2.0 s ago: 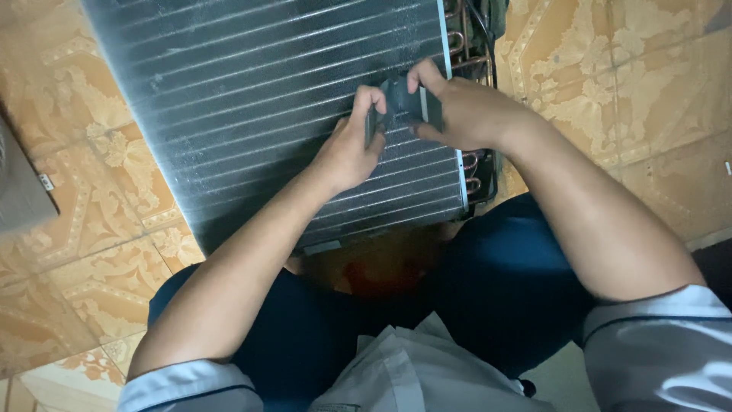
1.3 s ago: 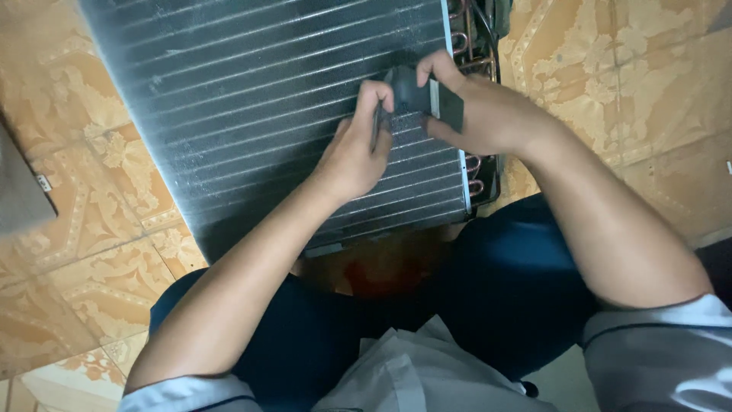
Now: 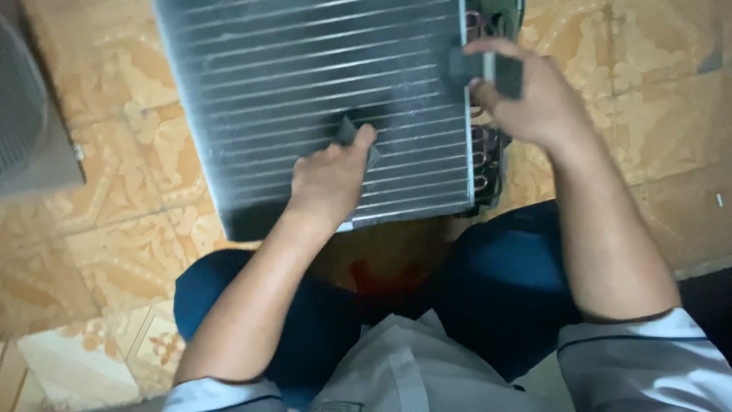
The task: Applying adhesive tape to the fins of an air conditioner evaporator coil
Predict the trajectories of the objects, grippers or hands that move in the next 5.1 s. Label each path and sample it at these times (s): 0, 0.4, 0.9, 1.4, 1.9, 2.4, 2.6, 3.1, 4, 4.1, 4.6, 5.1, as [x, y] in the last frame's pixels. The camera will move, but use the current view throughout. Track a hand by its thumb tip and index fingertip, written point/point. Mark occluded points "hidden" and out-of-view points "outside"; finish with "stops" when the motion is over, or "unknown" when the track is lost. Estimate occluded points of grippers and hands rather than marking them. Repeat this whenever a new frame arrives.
flat metal scraper blade: [352, 140] [366, 180] [389, 189] [396, 196] [393, 196] [408, 119] [413, 122] [431, 124] [439, 120] [441, 120] [432, 128] [415, 130]
flat metal scraper blade: [486, 71] [475, 79] [483, 98] [487, 98] [488, 105] [495, 125] [494, 123] [487, 111] [480, 113] [480, 114] [473, 118] [480, 115]
left hand: [343, 173]/[363, 142] [359, 206]/[384, 175] [397, 213]/[415, 190] [397, 224]/[416, 200] [389, 218]/[405, 198] [402, 149]/[413, 127] [410, 149]/[417, 127] [426, 152]/[435, 127] [428, 153]/[440, 127] [430, 150]/[442, 128] [429, 156]/[434, 131] [416, 148]/[423, 121]
right hand: [477, 87]/[469, 54] [474, 93]/[462, 54] [484, 92]/[488, 81] [497, 104]/[486, 83] [511, 112]/[493, 90] [513, 142]/[522, 140] [506, 123]/[523, 141] [501, 119]/[510, 114] [495, 122]/[507, 128] [493, 125]/[506, 125] [481, 125]/[492, 119] [494, 123]/[497, 117]

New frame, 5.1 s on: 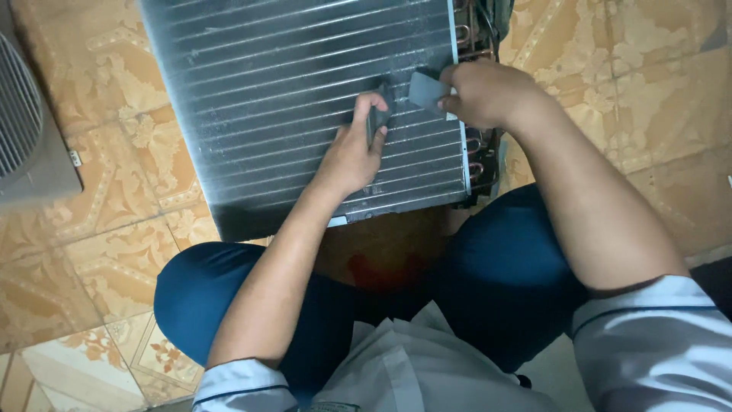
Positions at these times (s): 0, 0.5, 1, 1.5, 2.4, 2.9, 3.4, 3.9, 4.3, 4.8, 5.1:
flat metal scraper blade: [376, 117] [387, 114] [392, 110] [391, 112] [383, 100] [385, 109] [387, 109] stops
flat metal scraper blade: [438, 96] [432, 101] [433, 98] [429, 99] [431, 86] [429, 97] [428, 95] [426, 94] stops
left hand: [380, 134]/[383, 106] [385, 137]/[391, 114] [389, 136]/[396, 113] [387, 138]/[394, 117] [386, 126]/[388, 103] [386, 132]/[389, 111] stops
right hand: [451, 101]/[454, 96] [443, 106]/[455, 112] [444, 104]/[448, 97] [443, 110]/[452, 108] [443, 89]/[431, 71] [445, 102]/[443, 103] [445, 104]/[445, 101] [448, 104]/[445, 101] [444, 102]/[452, 105] [444, 108]/[452, 102] [442, 112]/[446, 106]

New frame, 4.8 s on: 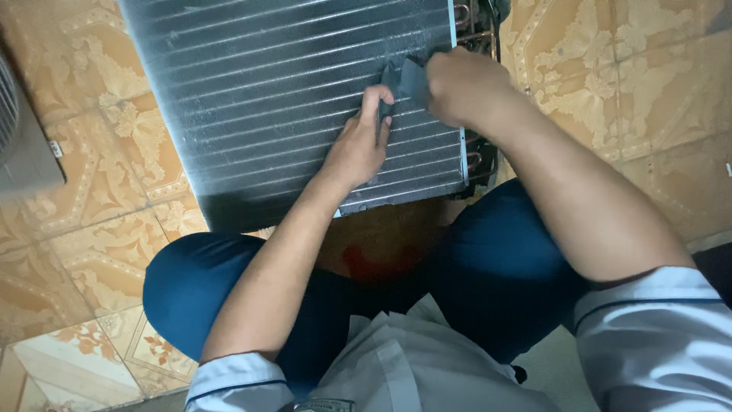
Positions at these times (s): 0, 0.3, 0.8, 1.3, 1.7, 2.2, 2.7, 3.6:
flat metal scraper blade: [387, 96] [385, 95] [383, 98] [382, 96] [382, 97] [385, 99] [374, 106] [369, 120]
flat metal scraper blade: [421, 86] [418, 85] [418, 87] [416, 85] [416, 85] [418, 88] [435, 57] [451, 63]
left hand: [383, 127]/[388, 102] [383, 125]/[389, 100] [382, 123]/[387, 101] [383, 120]/[387, 97] [384, 118]/[388, 95] [386, 124]/[389, 97] [386, 126]/[381, 83] [366, 220]/[369, 196]
right hand: [442, 98]/[450, 92] [439, 102]/[444, 97] [440, 97]/[446, 99] [441, 98]/[444, 102] [437, 94]/[446, 102] [434, 100]/[442, 100] [446, 64]/[442, 37] [464, 66]/[452, 40]

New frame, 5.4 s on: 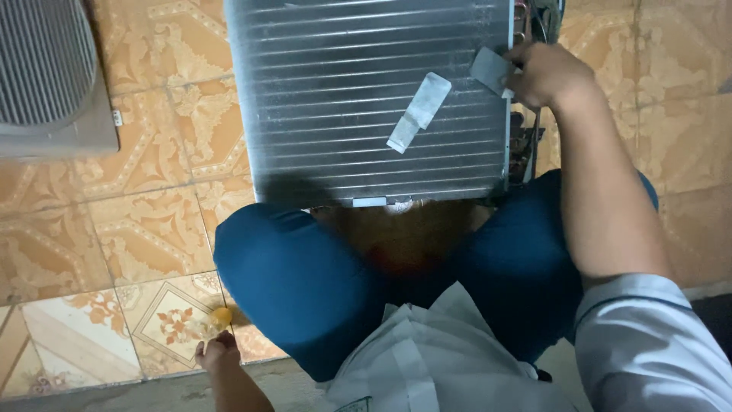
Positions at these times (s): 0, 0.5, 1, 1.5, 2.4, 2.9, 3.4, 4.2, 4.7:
flat metal scraper blade: [503, 78] [494, 74] [492, 74] stops
clear plastic drink cup with straw: [215, 323] [101, 274] [309, 209] [451, 280] [456, 289] [459, 291] [460, 292] [436, 266] [444, 281]
left hand: [216, 338]/[199, 347] [78, 302]/[70, 306] [269, 240]/[257, 210] [433, 318]/[457, 293] [427, 326]/[463, 308] [432, 326]/[468, 308] [434, 326]/[469, 309] [412, 290]/[435, 263] [406, 311]/[440, 285]
right hand: [516, 83]/[511, 65] [505, 82]/[501, 60] [504, 80]/[497, 60] stops

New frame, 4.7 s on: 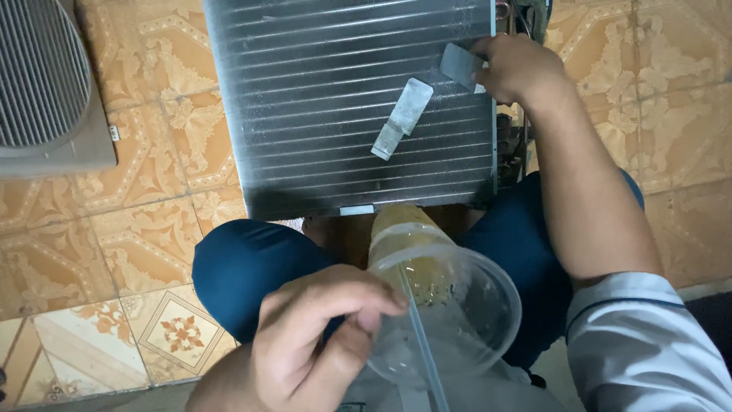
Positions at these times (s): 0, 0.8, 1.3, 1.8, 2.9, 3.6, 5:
flat metal scraper blade: [403, 119] [403, 119] [403, 119] [403, 119] [403, 119] [392, 126] [386, 100]
flat metal scraper blade: [472, 72] [473, 73] [474, 76] [492, 70] [491, 63] [482, 77] [463, 89]
clear plastic drink cup with straw: [428, 288] [401, 273] [76, 254] [187, 334] [195, 344] hidden hidden
left hand: [363, 329]/[392, 303] [329, 292]/[346, 262] [52, 292]/[29, 275] [171, 360]/[187, 351] outside [388, 141]/[358, 129] [374, 126]/[372, 119]
right hand: [488, 76]/[480, 55] [487, 78]/[482, 57] [485, 81]/[479, 59] [502, 76]/[499, 58] [504, 70]/[500, 55] [485, 85]/[486, 67] [473, 95]/[470, 85]

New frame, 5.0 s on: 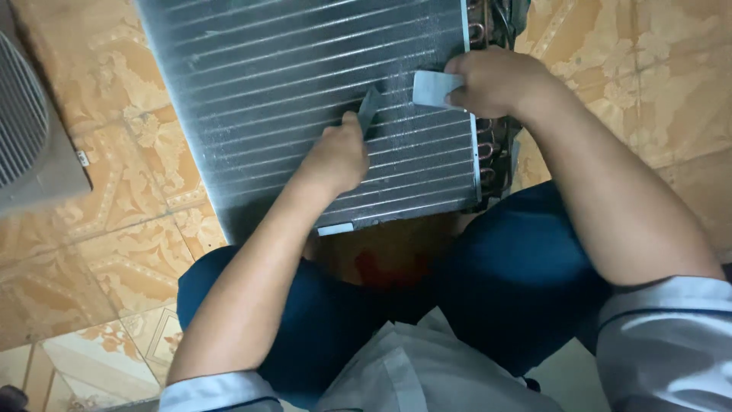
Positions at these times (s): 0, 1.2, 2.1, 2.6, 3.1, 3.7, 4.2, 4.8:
flat metal scraper blade: [364, 119] [394, 121] [398, 119] [364, 106] [391, 123] [382, 127] [387, 127] [385, 122]
flat metal scraper blade: [450, 92] [449, 111] [438, 110] [454, 93] [450, 111] [451, 109] [444, 107] [442, 107]
left hand: [355, 145]/[352, 136] [380, 139]/[383, 107] [390, 140]/[394, 117] [366, 122]/[362, 95] [377, 141]/[380, 110] [382, 145]/[380, 120] [383, 143]/[384, 114] [378, 136]/[381, 105]
right hand: [461, 98]/[458, 85] [450, 112]/[451, 110] [443, 118]/[444, 123] [462, 107]/[455, 97] [448, 116]/[449, 108] [444, 113]/[450, 109] [443, 109]/[448, 111] [441, 112]/[443, 106]

